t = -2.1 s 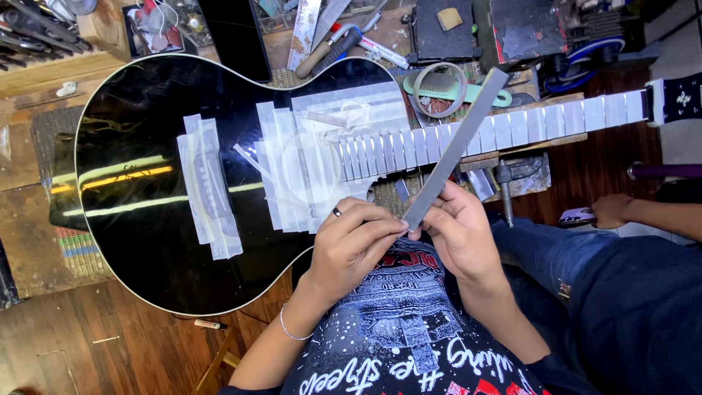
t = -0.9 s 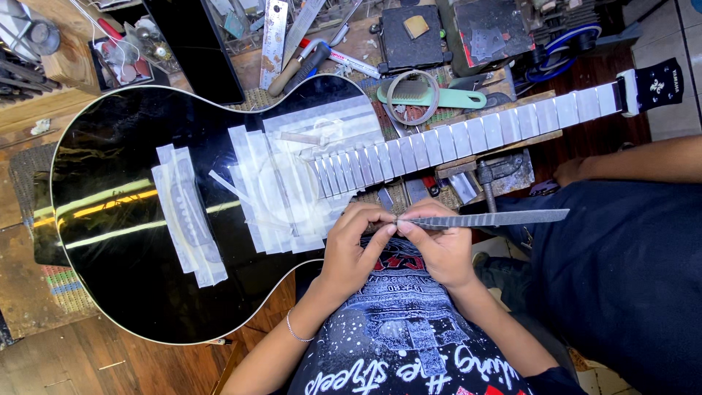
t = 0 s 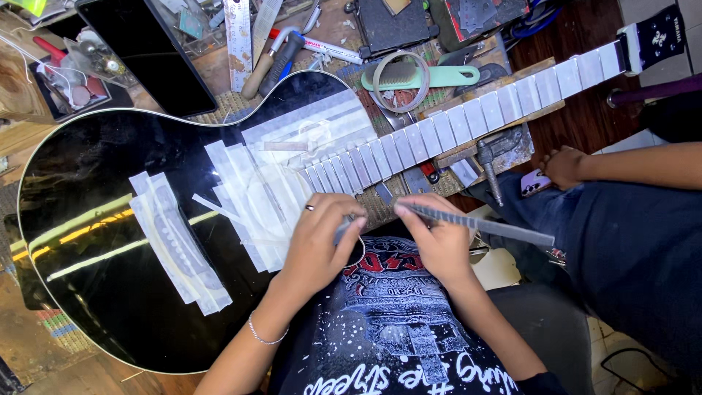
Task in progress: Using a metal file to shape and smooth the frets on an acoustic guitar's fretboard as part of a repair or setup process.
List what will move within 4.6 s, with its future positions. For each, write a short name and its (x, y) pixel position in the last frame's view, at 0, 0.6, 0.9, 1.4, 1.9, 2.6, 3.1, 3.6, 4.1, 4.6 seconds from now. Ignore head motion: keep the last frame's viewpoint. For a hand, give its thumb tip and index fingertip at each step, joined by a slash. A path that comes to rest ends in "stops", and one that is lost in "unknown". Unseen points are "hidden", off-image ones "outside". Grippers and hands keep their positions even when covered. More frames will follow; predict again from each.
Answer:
long gray abrasive filing strip: (475, 224) (426, 210) (423, 211) (394, 202) (387, 217) (372, 185) (376, 196) (382, 202) (448, 210) (436, 202)
left hand: (363, 221)/(364, 215) (351, 169)/(354, 149) (355, 176)/(356, 141) (357, 185)/(353, 137) (357, 185)/(353, 137) (356, 181)/(352, 137) (354, 183)/(351, 137) (358, 185)/(355, 136) stops
right hand: (399, 209)/(397, 205) (379, 172)/(377, 169) (377, 170)/(377, 170) (368, 159)/(369, 160) (368, 169)/(369, 165) (362, 154)/(363, 149) (370, 153)/(365, 150) (372, 164)/(368, 160) (386, 175)/(383, 172) (380, 166)/(378, 165)

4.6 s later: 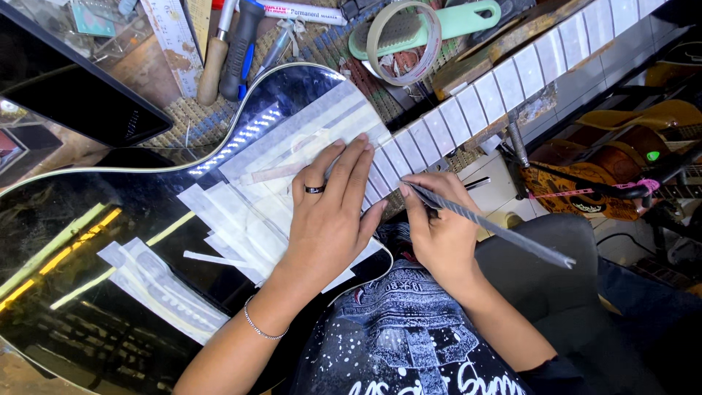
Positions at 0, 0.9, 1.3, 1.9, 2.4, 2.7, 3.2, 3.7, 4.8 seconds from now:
long gray abrasive filing strip: (487, 225) (433, 223) (468, 204) (450, 168) (453, 178) (436, 173) (424, 220) (421, 242) (412, 232)
right hand: (406, 183)/(404, 180) (396, 173)/(390, 175) (398, 170)/(394, 166) (389, 154)/(387, 152) (392, 159)/(390, 157) (387, 158)/(385, 156) (394, 175)/(388, 172) (403, 198)/(394, 181) (396, 189)/(395, 179)

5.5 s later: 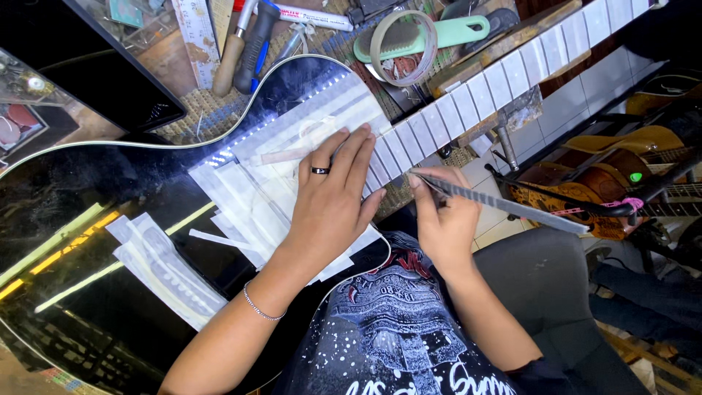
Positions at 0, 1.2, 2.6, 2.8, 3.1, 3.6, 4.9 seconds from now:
long gray abrasive filing strip: (498, 203) (498, 207) outside outside outside outside outside
left hand: (380, 190)/(372, 138) (384, 187)/(370, 140) outside outside outside outside outside
right hand: (415, 175)/(413, 173) (405, 187)/(406, 186) unknown

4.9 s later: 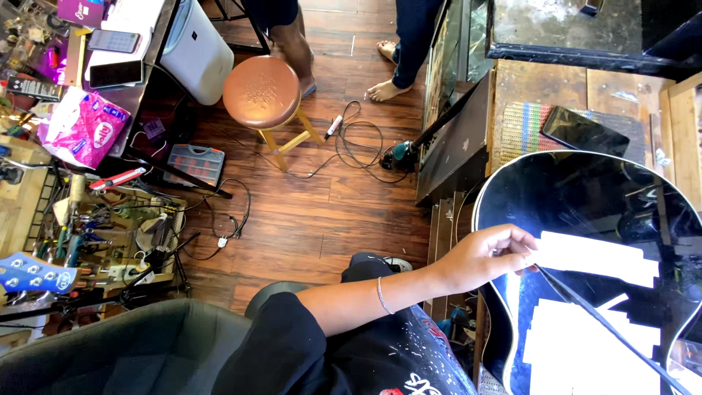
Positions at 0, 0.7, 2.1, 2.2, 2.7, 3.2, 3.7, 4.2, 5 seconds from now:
long gray abrasive filing strip: (609, 326) (521, 267) (582, 316) (580, 314) (594, 316) (585, 326) (547, 294) (586, 289) outside
left hand: (525, 259)/(536, 247) (513, 265)/(522, 251) (587, 298)/(585, 303) (589, 300)/(590, 305) (599, 304)/(605, 311) (581, 306)/(585, 296) (549, 281)/(553, 276) (534, 245)/(529, 242) (657, 380)/(658, 375)
right hand: (600, 335)/(619, 307) (513, 282)/(528, 263) (596, 322)/(587, 310) (591, 317)/(586, 312) (584, 306)/(588, 300) (569, 323)/(577, 304) (530, 290)/(548, 271) (524, 313)/(516, 305) (647, 380)/(649, 380)

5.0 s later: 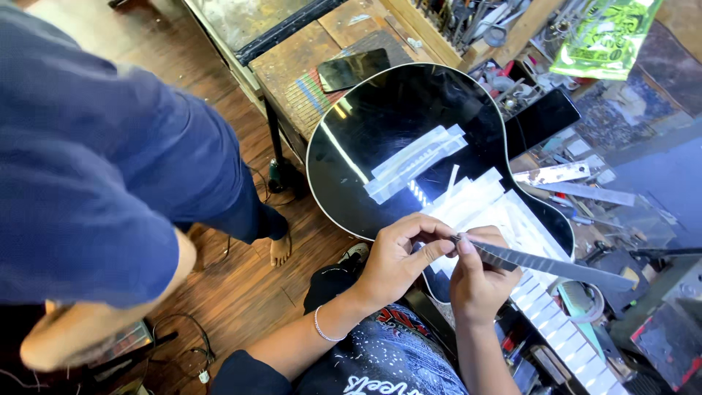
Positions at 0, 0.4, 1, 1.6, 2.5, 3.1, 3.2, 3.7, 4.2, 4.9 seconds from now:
long gray abrasive filing strip: (542, 264) (582, 297) (595, 325) (577, 335) (611, 372) (613, 358) (619, 359) (593, 383) outside (566, 394)
left hand: (453, 245)/(455, 239) (490, 263)/(492, 267) (496, 317)/(494, 298) (483, 337)/(478, 334) (508, 362)/(499, 344) (526, 304)/(525, 305) (537, 303)/(535, 304) (546, 305)/(542, 307) (550, 320)/(548, 322) (567, 290)/(569, 294)
right hand: (462, 241)/(465, 238) (486, 277)/(497, 261) (497, 304)/(500, 291) (480, 321)/(482, 314) (504, 336)/(503, 331) (525, 307)/(527, 306) (536, 304)/(534, 304) (543, 311)/(543, 310) (535, 335)/(532, 335) (541, 325)/(539, 325)

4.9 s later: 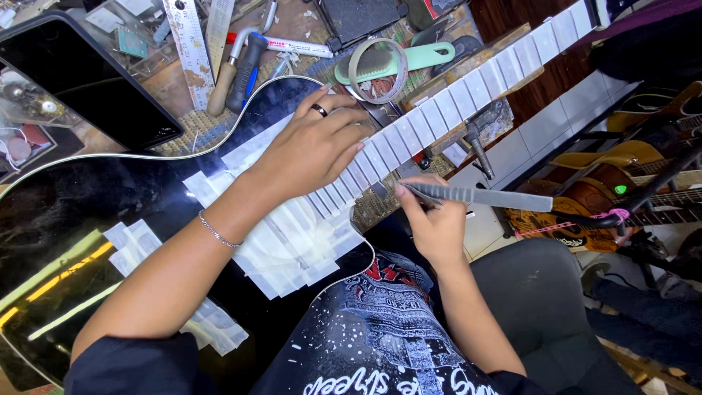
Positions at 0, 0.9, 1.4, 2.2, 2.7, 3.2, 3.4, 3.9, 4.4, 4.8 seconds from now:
long gray abrasive filing strip: (476, 196) (455, 187) (451, 187) (461, 188) (467, 169) (456, 147) (450, 140) (442, 108) (442, 121) (437, 114)
left hand: (363, 144)/(368, 133) (352, 165)/(357, 163) (350, 163)/(364, 157) (348, 163)/(364, 137) stops
right hand: (400, 186)/(400, 184) (390, 162)/(394, 184) (387, 171)/(393, 171) (389, 171)/(393, 174) (387, 169)/(392, 179) (378, 154)/(395, 183) (377, 152)/(393, 175) (372, 137)/(392, 157) (371, 143)/(394, 168) (372, 139)/(394, 165)

